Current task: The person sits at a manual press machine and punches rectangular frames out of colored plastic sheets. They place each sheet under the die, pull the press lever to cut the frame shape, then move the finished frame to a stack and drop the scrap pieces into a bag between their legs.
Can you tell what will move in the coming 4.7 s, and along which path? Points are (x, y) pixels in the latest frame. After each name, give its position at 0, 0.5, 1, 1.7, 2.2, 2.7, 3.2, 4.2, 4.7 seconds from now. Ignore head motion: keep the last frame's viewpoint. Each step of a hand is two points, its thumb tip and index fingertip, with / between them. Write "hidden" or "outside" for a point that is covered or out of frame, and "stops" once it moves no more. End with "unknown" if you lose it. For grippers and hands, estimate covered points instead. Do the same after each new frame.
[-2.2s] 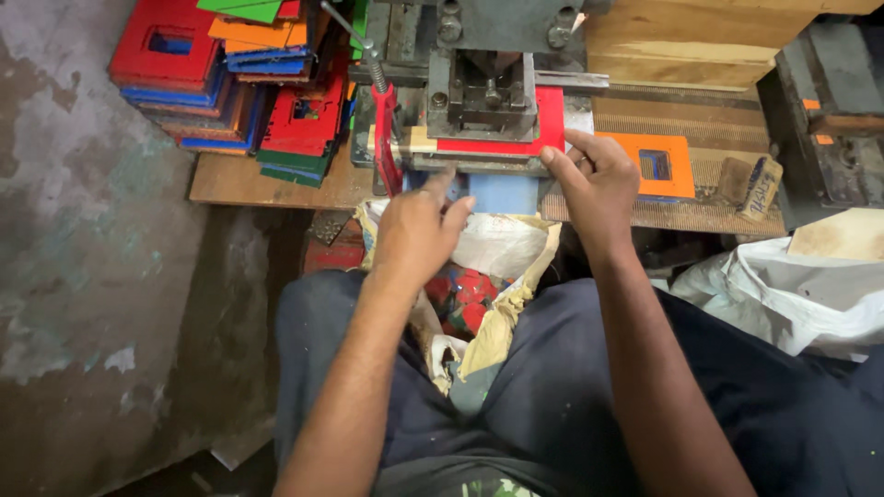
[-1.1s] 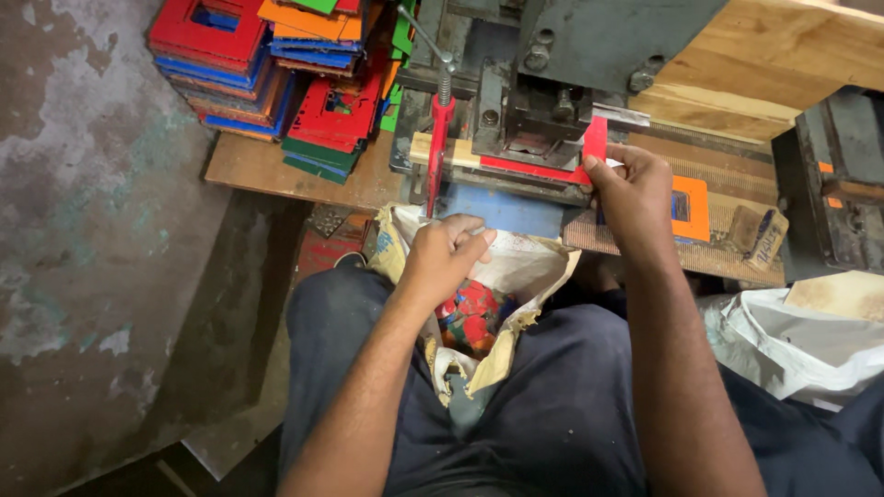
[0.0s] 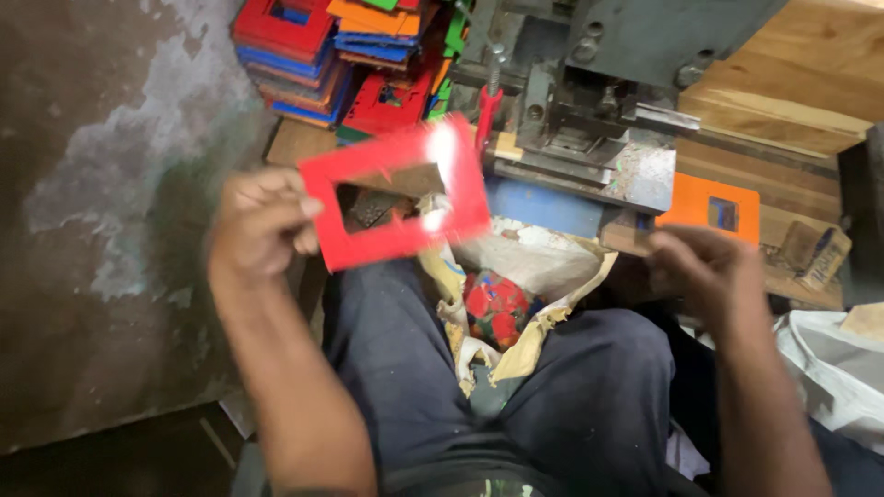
red plastic sheet: (394, 193) (374, 134) (389, 107) (386, 98) (393, 100) stops
orange plastic sheet: (704, 210) (704, 210) (702, 200) (709, 203) (823, 170) (761, 178) (758, 170) stops
left hand: (313, 213)/(318, 209) (338, 166)/(335, 168) (371, 132)/(372, 136) (388, 94)/(380, 104) (396, 117)/(398, 155) (628, 232)/(638, 174) (621, 231)/(631, 176) (618, 236)/(627, 176) (610, 239)/(622, 176)
right hand: (667, 247)/(669, 232) (712, 219)/(743, 227) (714, 222)/(749, 220) (730, 222)/(750, 246) (844, 208)/(828, 213) (733, 198)/(725, 195) (724, 188)/(716, 185) (724, 187)/(712, 183) (701, 202)/(720, 171)

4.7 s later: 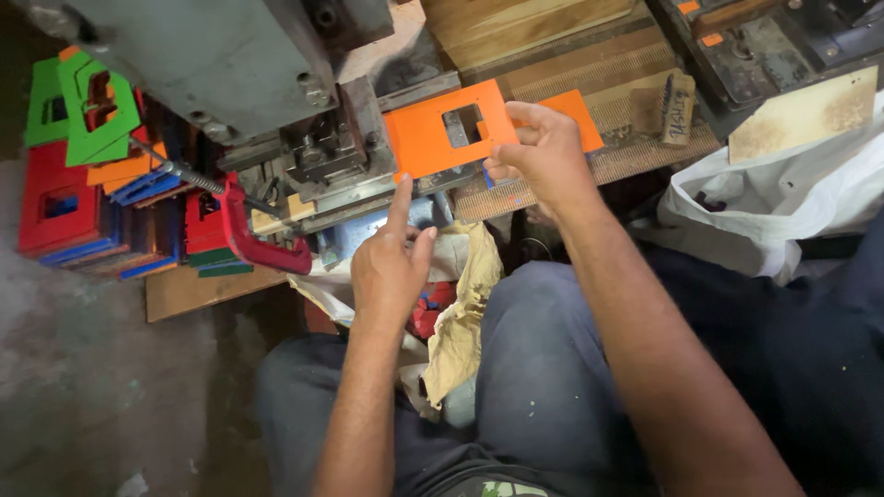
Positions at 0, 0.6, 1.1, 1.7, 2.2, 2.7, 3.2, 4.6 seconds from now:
orange plastic sheet: (449, 131) (444, 131) (368, 158) (368, 157) (366, 158) (365, 160) (371, 153) (397, 268)
left hand: (433, 234)/(402, 176) (437, 236)/(391, 179) (395, 247)/(317, 204) (391, 248)/(315, 205) (389, 246)/(312, 204) (368, 256)/(318, 212) (382, 296)/(372, 271) (320, 312)/(336, 289)
right hand: (496, 149)/(503, 106) (497, 151)/(501, 119) (423, 178)/(435, 148) (417, 181)/(423, 150) (416, 182)/(423, 149) (417, 183)/(425, 151) (420, 168)/(424, 148) (457, 256)/(455, 243)

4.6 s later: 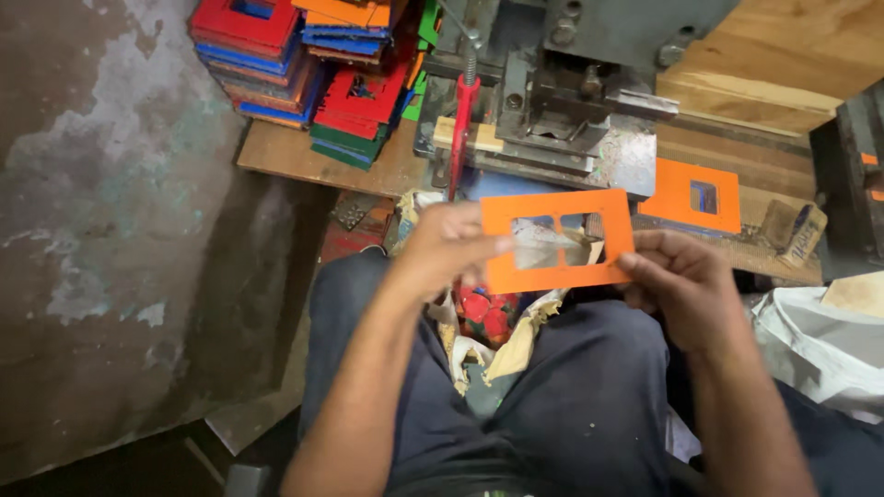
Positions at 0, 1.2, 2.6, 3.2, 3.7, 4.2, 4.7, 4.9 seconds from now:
orange plastic sheet: (557, 240) (357, 98) stops
orange plastic sheet: (688, 195) (704, 192) (647, 150) (664, 148) stops
left hand: (502, 242)/(510, 229) (342, 130)/(346, 136) (591, 228)/(592, 177) (592, 229)/(599, 164) (601, 244)/(589, 164) stops
right hand: (629, 257)/(621, 246) (744, 203)/(758, 218) (702, 171)/(691, 170) (685, 192)/(707, 152) (686, 190)/(707, 159) (691, 189)/(705, 158) stops

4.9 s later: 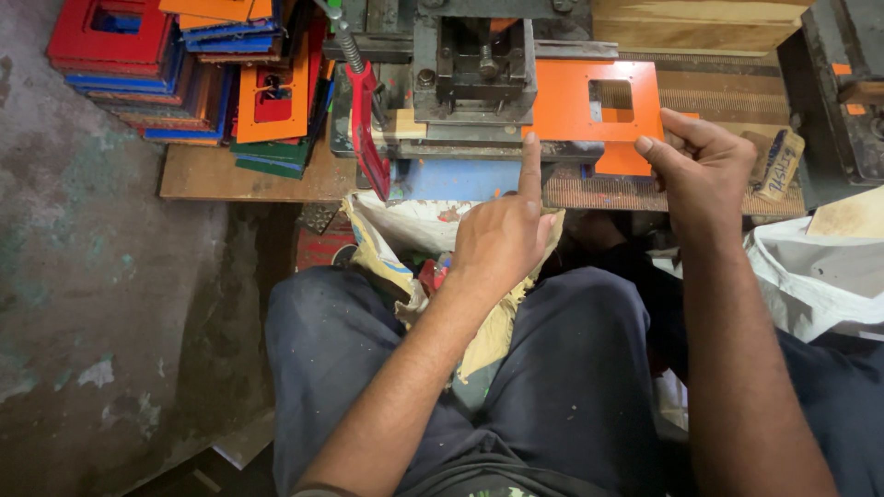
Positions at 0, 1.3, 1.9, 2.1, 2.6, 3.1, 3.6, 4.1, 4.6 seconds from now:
orange plastic sheet: (594, 101) (498, 101) (497, 101) (496, 101) (496, 101) (497, 100) (498, 98) (498, 99) (511, 140)
left hand: (552, 218)/(519, 135) (505, 205)/(429, 135) (505, 205)/(430, 135) (504, 205)/(430, 136) (504, 204)/(429, 136) (488, 190)/(433, 137) (442, 198)/(418, 185) (445, 196)/(417, 177) (454, 180)/(439, 171)
right hand: (641, 140)/(654, 110) (546, 140)/(569, 123) (546, 139)/(567, 129) (547, 139)/(565, 128) (548, 140)/(566, 116) (556, 134)/(568, 111) (563, 128)/(575, 102) (561, 123)/(571, 96) (587, 150)/(584, 122)

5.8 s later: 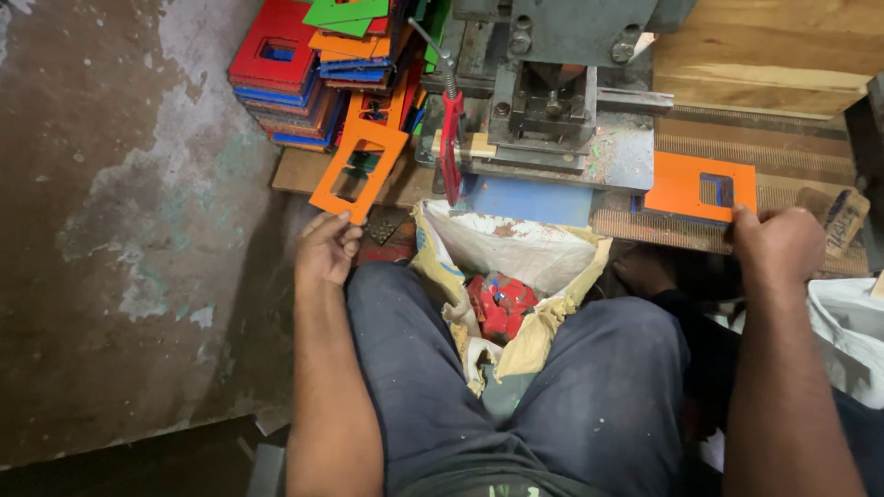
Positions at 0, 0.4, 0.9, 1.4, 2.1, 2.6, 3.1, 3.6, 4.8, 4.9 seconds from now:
orange plastic sheet: (359, 170) (367, 130) (367, 116) stops
orange plastic sheet: (699, 186) (700, 186) (715, 177) (690, 148) (660, 137) (662, 139) (667, 137) (665, 137) (572, 127) (572, 127)
left hand: (344, 207)/(343, 207) (365, 158)/(365, 162) (368, 128)/(367, 142) (447, 192)/(445, 204) (574, 222)/(588, 160) (578, 225)/(586, 158) (579, 227)/(586, 160) (577, 226)/(585, 161) (544, 219)/(495, 149) (544, 220)/(494, 150)
right hand: (737, 211)/(751, 229) (739, 207)/(756, 221) (765, 194)/(776, 210) (763, 163)/(748, 168) (701, 163)/(708, 146) (694, 168)/(705, 146) (691, 165)/(705, 147) (690, 170)/(701, 148) (605, 170)/(623, 151) (606, 170)/(625, 148)

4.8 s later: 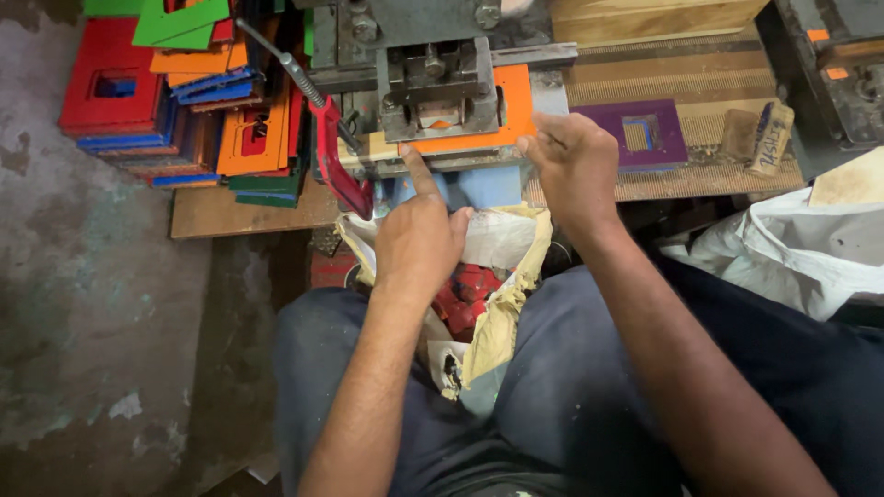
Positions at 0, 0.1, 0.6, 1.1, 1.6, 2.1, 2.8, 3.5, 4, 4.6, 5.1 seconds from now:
orange plastic sheet: (466, 110) (466, 111) (466, 112) (466, 112) (466, 113) (462, 110) (462, 110) (522, 185) (220, 212) (246, 154) (252, 135)
left hand: (469, 214)/(394, 150) (469, 215)/(394, 151) (468, 211)/(394, 150) (468, 210)/(393, 149) (465, 212)/(398, 147) (436, 247)/(422, 224) (446, 241)/(435, 221) (425, 225)/(441, 216) (172, 264)/(180, 244) (229, 187)/(227, 195) (235, 154)/(236, 168)
right hand: (519, 145)/(533, 120) (520, 145)/(534, 117) (521, 144)/(534, 113) (520, 143)/(536, 114) (525, 144)/(537, 117) (528, 115)/(528, 110) (514, 120)/(515, 120) (580, 189)/(575, 184) (658, 126)/(676, 126) (663, 142)/(693, 150) (680, 124)/(713, 137)

